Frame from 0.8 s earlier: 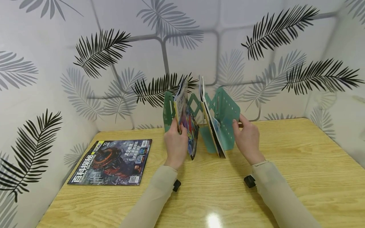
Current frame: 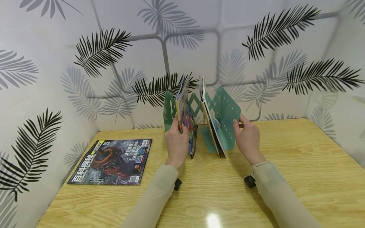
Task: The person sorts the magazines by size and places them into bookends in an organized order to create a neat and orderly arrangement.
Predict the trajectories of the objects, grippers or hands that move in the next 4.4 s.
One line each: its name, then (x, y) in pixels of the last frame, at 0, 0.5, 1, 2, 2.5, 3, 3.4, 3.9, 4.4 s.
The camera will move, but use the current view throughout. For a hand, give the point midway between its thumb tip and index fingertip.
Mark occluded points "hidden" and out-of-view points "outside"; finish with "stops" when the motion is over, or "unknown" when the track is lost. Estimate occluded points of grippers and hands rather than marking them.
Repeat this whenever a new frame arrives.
left hand: (184, 119) (184, 119) (185, 120) (169, 132) (152, 139) (133, 146) (120, 156) (110, 165) (97, 172)

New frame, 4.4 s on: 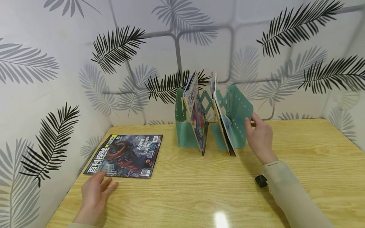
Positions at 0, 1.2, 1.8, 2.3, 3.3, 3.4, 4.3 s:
dark magazine with white Chinese title: (125, 156) (127, 154) (129, 152) (130, 151) (133, 149) (133, 149) (133, 146)
left hand: (110, 165) (101, 164) (101, 163) (100, 160) (110, 155) (111, 154) (117, 145)

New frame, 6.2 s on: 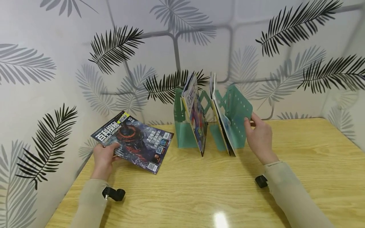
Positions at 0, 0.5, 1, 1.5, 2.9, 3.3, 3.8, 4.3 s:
dark magazine with white Chinese title: (135, 141) (135, 134) (135, 130) (141, 128) (140, 136) (139, 141) (142, 146) (146, 151)
left hand: (124, 140) (126, 130) (129, 128) (134, 130) (133, 139) (132, 146) (135, 148) (138, 158)

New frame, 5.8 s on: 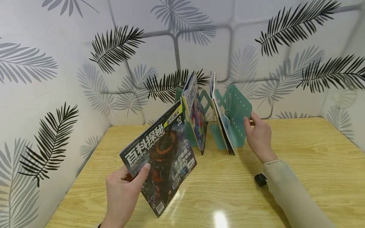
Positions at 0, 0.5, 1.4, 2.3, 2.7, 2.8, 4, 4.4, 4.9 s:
dark magazine with white Chinese title: (161, 157) (170, 157) (181, 150) (190, 140) (194, 139) (194, 138) (199, 134) (200, 134) (196, 133)
left hand: (153, 161) (162, 162) (173, 155) (183, 145) (185, 145) (186, 145) (188, 144) (192, 144) (190, 136)

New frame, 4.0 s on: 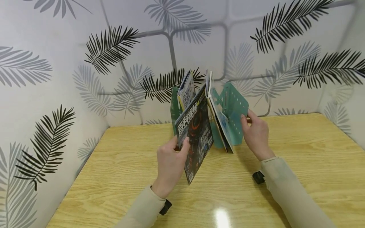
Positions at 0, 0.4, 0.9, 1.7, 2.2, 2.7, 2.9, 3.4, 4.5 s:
dark magazine with white Chinese title: (196, 133) (196, 133) (192, 132) (196, 125) (196, 123) (196, 121) (197, 120) (198, 117) (201, 112)
left hand: (185, 144) (188, 143) (187, 135) (191, 132) (193, 129) (192, 121) (193, 123) (195, 120) (201, 117)

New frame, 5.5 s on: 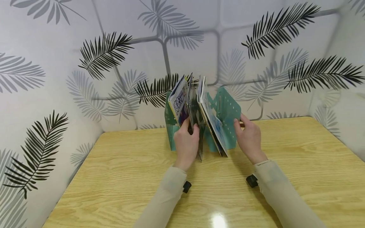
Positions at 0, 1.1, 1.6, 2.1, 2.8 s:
left hand: (194, 119) (194, 126) (193, 127) (192, 130) (186, 132)

